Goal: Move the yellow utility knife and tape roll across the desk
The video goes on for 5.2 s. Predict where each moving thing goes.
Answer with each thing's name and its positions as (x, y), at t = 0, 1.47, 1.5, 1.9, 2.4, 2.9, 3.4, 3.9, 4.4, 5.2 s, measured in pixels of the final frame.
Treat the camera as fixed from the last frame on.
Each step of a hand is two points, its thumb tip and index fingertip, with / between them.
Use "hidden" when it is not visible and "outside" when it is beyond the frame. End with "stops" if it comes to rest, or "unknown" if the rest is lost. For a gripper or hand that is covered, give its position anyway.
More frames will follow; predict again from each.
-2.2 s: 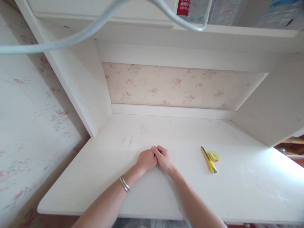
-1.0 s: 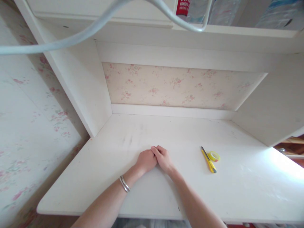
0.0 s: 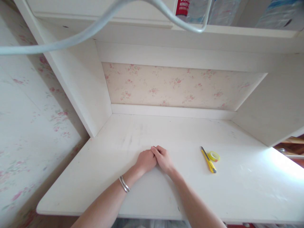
left hand: (157, 153)/(157, 154) (157, 153)/(157, 154) (157, 153)/(157, 154) (157, 153)/(157, 154) (157, 153)/(157, 154) (157, 153)/(157, 154) (157, 153)/(157, 154) (157, 153)/(157, 154) (157, 153)/(157, 154) (162, 158)/(162, 158)
right hand: (153, 147)/(154, 155) (153, 148)/(155, 156) (153, 148)/(155, 156) (153, 148)/(154, 155) (153, 147)/(155, 156) (153, 148)/(154, 156) (153, 148)/(155, 155) (153, 148)/(154, 156) (153, 147)/(155, 155) (216, 164)/(214, 152)

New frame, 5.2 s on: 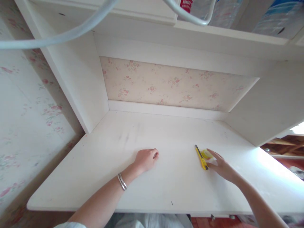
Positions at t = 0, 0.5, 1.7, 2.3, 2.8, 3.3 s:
yellow utility knife: (201, 158) (167, 152) (135, 130) (128, 125) stops
yellow tape roll: (207, 153) (174, 152) (136, 136) (128, 130) (128, 122) hidden
yellow tape roll: (207, 156) (173, 155) (136, 139) (129, 134) stops
left hand: (158, 155)/(158, 155) (165, 163)/(165, 154) (129, 138)/(133, 134) (128, 132)/(129, 131) (128, 125)/(128, 127) unknown
right hand: (209, 162)/(208, 150) (173, 156)/(175, 148) (136, 142)/(138, 134) (132, 140)/(135, 131) (144, 150)/(144, 144) (145, 149)/(145, 145)

